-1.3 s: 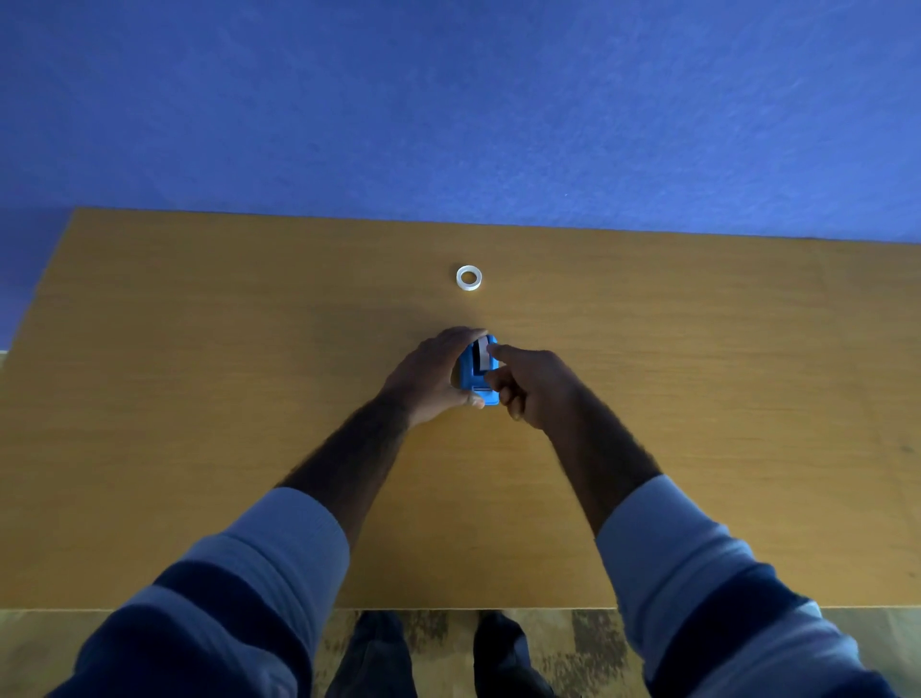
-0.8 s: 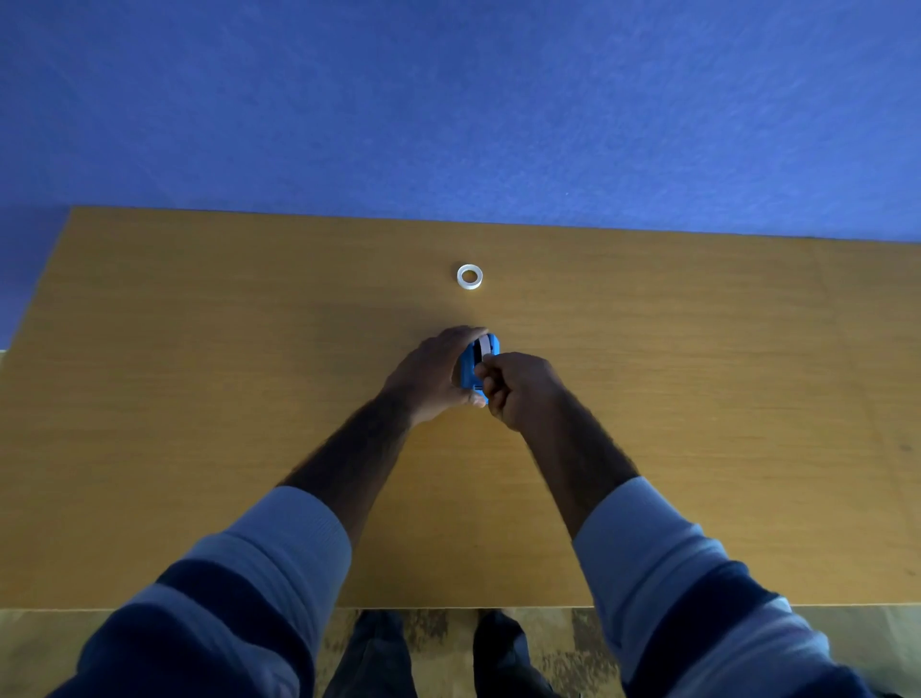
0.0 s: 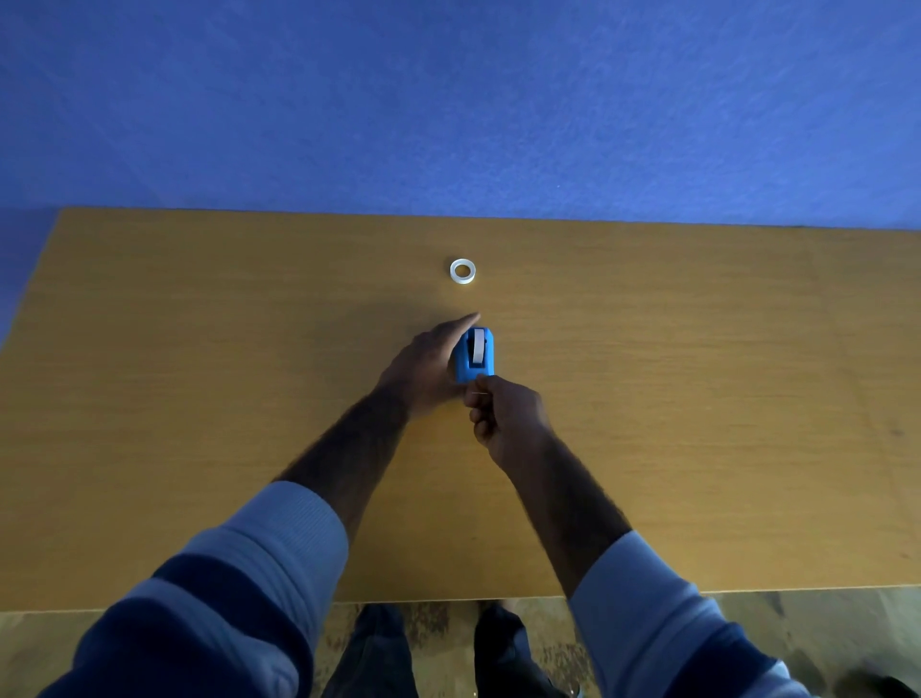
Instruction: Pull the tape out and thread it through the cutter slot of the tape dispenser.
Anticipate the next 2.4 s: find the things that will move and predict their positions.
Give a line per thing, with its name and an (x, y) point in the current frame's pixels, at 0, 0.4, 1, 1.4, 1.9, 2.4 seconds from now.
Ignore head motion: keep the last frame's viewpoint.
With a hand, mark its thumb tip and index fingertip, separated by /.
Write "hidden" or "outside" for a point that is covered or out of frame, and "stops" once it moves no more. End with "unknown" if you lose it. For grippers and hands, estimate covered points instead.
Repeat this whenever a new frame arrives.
right hand: (477, 387)/(465, 392) (476, 393)/(467, 396) (480, 391)/(471, 394) (483, 388)/(470, 397) (484, 386)/(472, 398) (485, 388)/(482, 408)

